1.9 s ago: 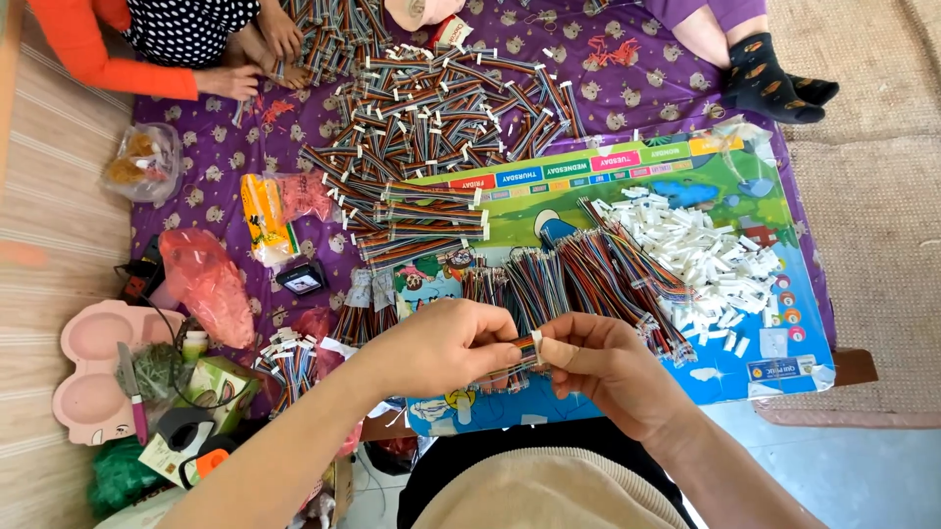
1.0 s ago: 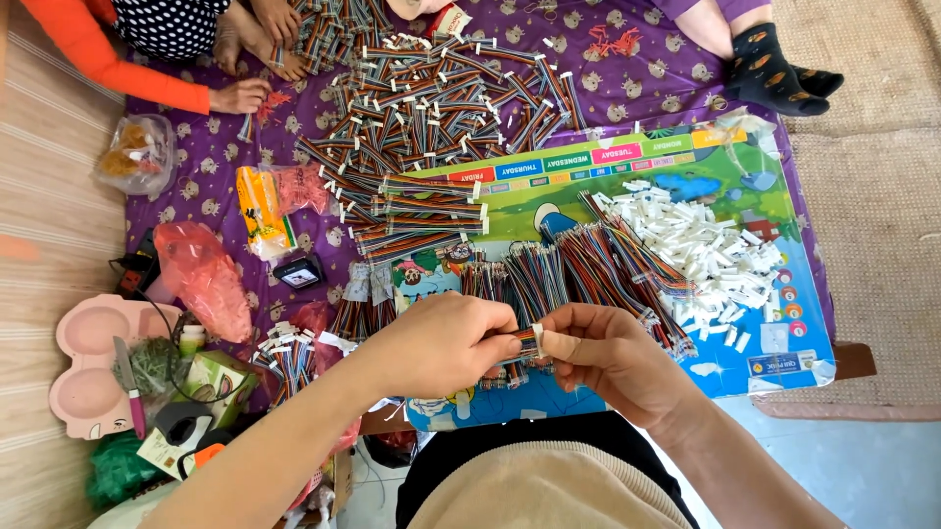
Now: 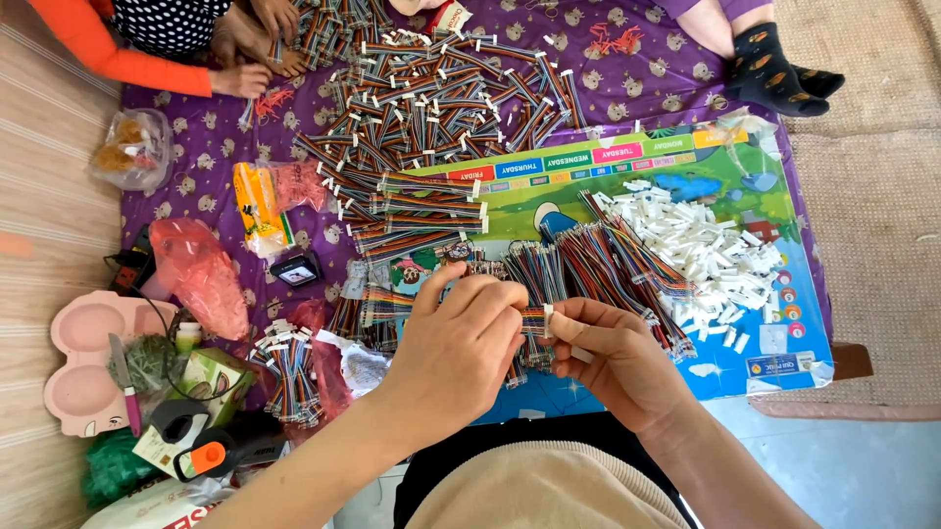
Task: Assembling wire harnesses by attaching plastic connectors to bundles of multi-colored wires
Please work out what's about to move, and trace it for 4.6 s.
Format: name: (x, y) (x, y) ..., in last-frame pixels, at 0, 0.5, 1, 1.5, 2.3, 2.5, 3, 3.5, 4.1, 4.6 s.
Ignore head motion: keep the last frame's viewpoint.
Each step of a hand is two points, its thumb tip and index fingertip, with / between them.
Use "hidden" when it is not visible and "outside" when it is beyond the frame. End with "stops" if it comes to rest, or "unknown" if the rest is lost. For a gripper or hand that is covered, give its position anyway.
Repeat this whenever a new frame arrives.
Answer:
multi-colored wire bundle: (463, 312) (434, 243) (420, 229) hidden hidden hidden hidden hidden hidden hidden
multi-colored wire bundle: hidden hidden hidden (593, 351) (545, 291) (534, 284) (531, 364) (524, 377) (490, 355) (482, 390)
white plastic connector: (548, 317) (513, 243) hidden hidden hidden hidden hidden hidden hidden hidden
white plastic connector: hidden hidden hidden hidden hidden hidden hidden hidden (583, 314) (565, 355)
left hand: (519, 325)/(518, 324) (496, 247)/(491, 259) (551, 347)/(546, 330) (576, 343)/(584, 353) (565, 305)/(581, 299) (541, 261)/(559, 272) (577, 312)/(574, 331) (566, 328)/(567, 330) (533, 313)/(541, 316) (541, 374)/(550, 380)
right hand: (553, 322)/(548, 317) (616, 293)/(606, 301) (551, 367)/(579, 346) (611, 347)/(615, 365) (566, 354)/(585, 391) (575, 359)/(576, 380) (591, 279)/(585, 326) (569, 288)/(549, 297) (597, 319)/(563, 272) (571, 357)/(548, 329)

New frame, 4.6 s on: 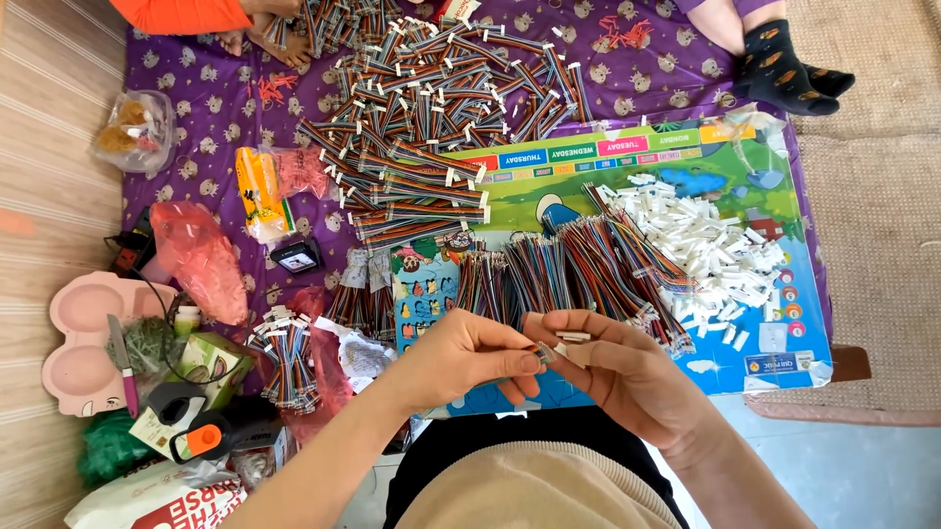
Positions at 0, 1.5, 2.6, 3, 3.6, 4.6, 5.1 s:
multi-colored wire bundle: (478, 379) (473, 383) (461, 385) (462, 381) (459, 378) (458, 381) (453, 392)
white plastic connector: (563, 347) (546, 361) (546, 370) (546, 369) (542, 364) (541, 364) (534, 366)
left hand: (538, 365)/(547, 371) (535, 374)/(538, 384) (530, 386)/(519, 401) (531, 385)/(515, 399) (528, 385)/(518, 394) (530, 381)/(519, 392) (529, 386)/(518, 400)
right hand: (569, 349)/(546, 320) (550, 369)/(536, 353) (557, 374)/(541, 356) (556, 370)/(543, 353) (551, 370)/(536, 355) (548, 368)/(537, 351) (534, 374)/(534, 371)

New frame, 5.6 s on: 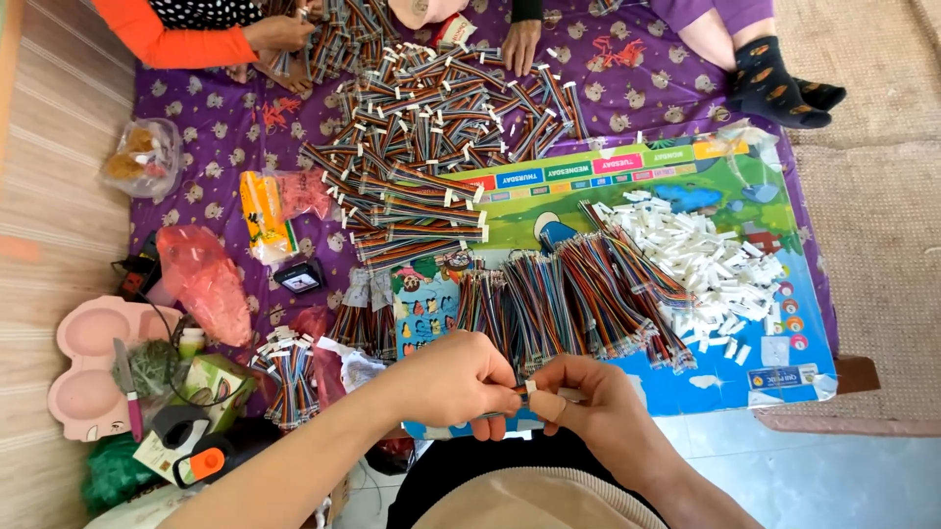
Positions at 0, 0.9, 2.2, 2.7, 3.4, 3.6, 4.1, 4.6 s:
multi-colored wire bundle: (463, 411) (484, 367) hidden hidden hidden hidden hidden hidden
multi-colored wire bundle: hidden hidden (541, 295) (541, 281) (512, 307) (513, 319) (515, 389) (511, 403)
white plastic connector: (531, 389) (538, 356) hidden hidden hidden hidden hidden hidden
left hand: (518, 403)/(501, 429) (529, 360)/(518, 375) (562, 358)/(577, 355) (564, 351)/(575, 360) (495, 259)/(517, 259) (501, 258)/(521, 258) (559, 350)/(567, 346) (553, 357)/(561, 357)
right hand: (528, 396)/(532, 397) (547, 361)/(538, 354) (561, 368)/(550, 371) (552, 366)/(548, 374) (554, 386)/(565, 406) (544, 401)/(524, 401) (548, 306)/(535, 319) (551, 316)/(534, 323)

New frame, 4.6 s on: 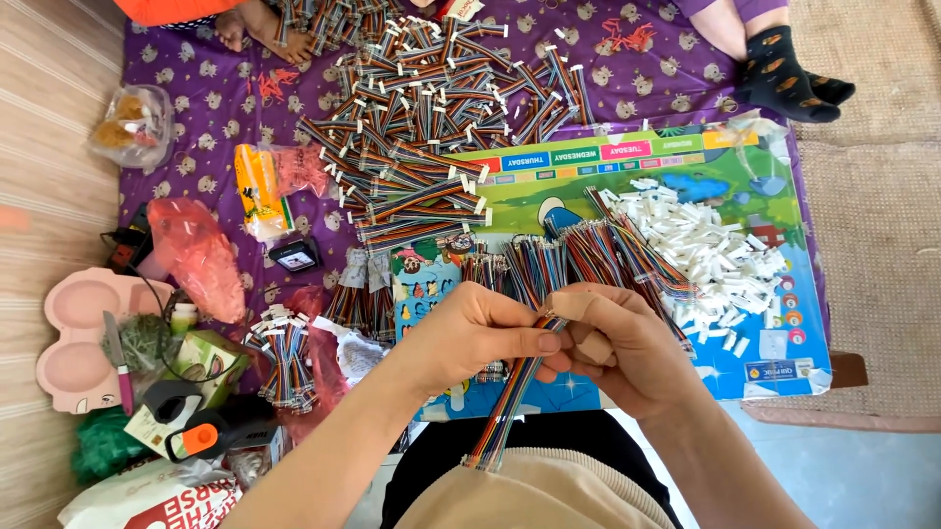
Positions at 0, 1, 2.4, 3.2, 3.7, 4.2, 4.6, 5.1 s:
multi-colored wire bundle: (515, 389) (509, 395) (476, 396) (461, 386) (458, 384) (458, 384) (453, 391) (463, 388)
white plastic connector: hidden hidden (557, 349) (556, 366) (556, 368) (552, 361) (546, 354) (551, 367)
left hand: (559, 346)/(567, 345) (552, 346)/(562, 345) (542, 364)/(543, 380) (537, 379)/(529, 395) (536, 382)/(526, 397) (535, 380)/(520, 394) (536, 370)/(526, 385) (537, 382)/(526, 398)
right hand: (558, 304)/(540, 310) (552, 302)/(525, 320) (561, 341)/(537, 329) (568, 370)/(543, 348) (566, 379)/(544, 353) (559, 367)/(539, 350) (545, 362)/(532, 354) (552, 377)/(539, 368)

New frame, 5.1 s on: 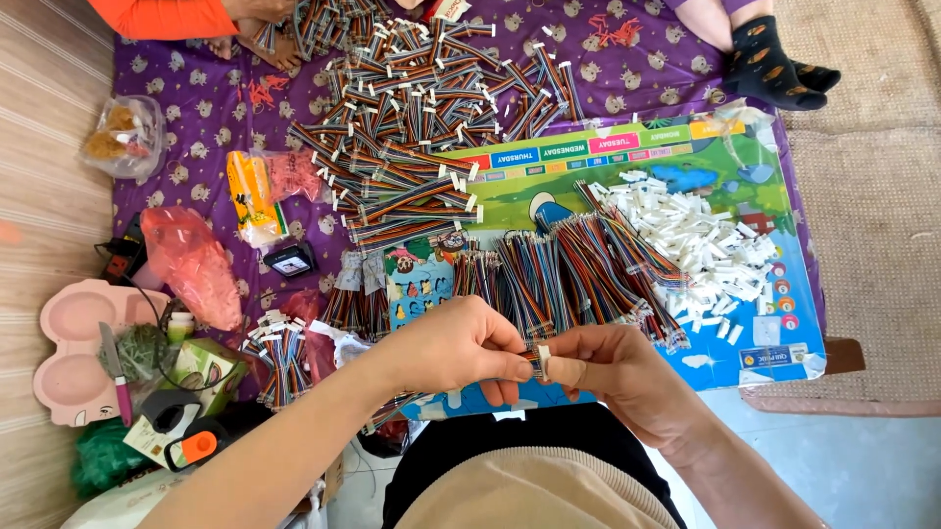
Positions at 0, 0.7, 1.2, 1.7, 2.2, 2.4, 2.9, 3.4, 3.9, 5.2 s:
multi-colored wire bundle: (456, 382) (471, 373) (487, 354) (502, 343) (415, 265) (393, 220) (416, 207) hidden hidden hidden
multi-colored wire bundle: hidden hidden hidden hidden hidden hidden hidden hidden (533, 302) (518, 288)
white plastic connector: (544, 360) (543, 352) (545, 343) (536, 333) (471, 257) (429, 213) hidden hidden hidden hidden
handful of white plastic connectors: hidden hidden hidden hidden hidden (722, 254) (729, 253) (759, 249) (626, 323) (608, 354)
left hand: (530, 374)/(520, 391) (526, 369)/(523, 386) (532, 351)/(512, 378) (529, 349)/(506, 363) (461, 274)/(459, 274) (418, 230)/(413, 210) (510, 283)/(516, 275) (555, 343)/(551, 309) (543, 331)/(543, 330) (513, 251)/(526, 254)
right hand: (546, 370)/(533, 362) (545, 360)/(539, 353) (543, 350)/(537, 345) (541, 339)/(536, 335) (610, 272)/(605, 264) (710, 237)/(729, 226) (719, 245)/(721, 254) (766, 210)/(756, 230) (618, 286)/(596, 273) (555, 358)/(556, 371)

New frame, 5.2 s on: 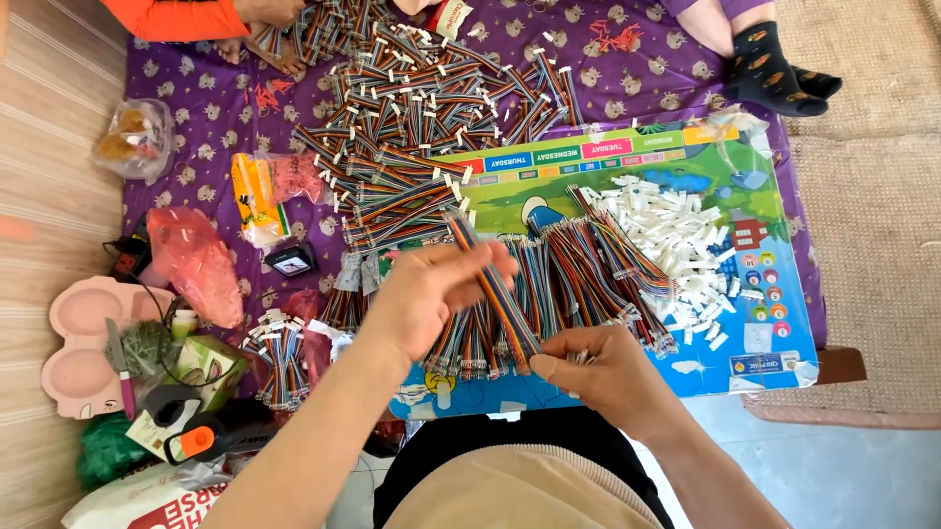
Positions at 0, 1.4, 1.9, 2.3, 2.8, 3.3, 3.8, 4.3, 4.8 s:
multi-colored wire bundle: (493, 291) (492, 366) (466, 353) (478, 379) (453, 353) (454, 376) (445, 368) (440, 368) (435, 368)
handful of white plastic connectors: (582, 357) (585, 350) (583, 338) (584, 346) (593, 355) stops
left hand: (486, 254)/(499, 257) (540, 317)/(547, 321) (514, 307)/(520, 308) (531, 351)/(540, 349) (514, 325)/(524, 329) (525, 365)/(528, 368) (515, 366)/(513, 366) stops
right hand: (529, 360)/(530, 373) (552, 285)/(538, 303) (568, 303)/(534, 292) (555, 317)/(542, 300) (543, 333)/(525, 322) (532, 341)/(517, 325) (547, 350)/(527, 326) (543, 350)/(524, 329) (541, 351)/(527, 335)

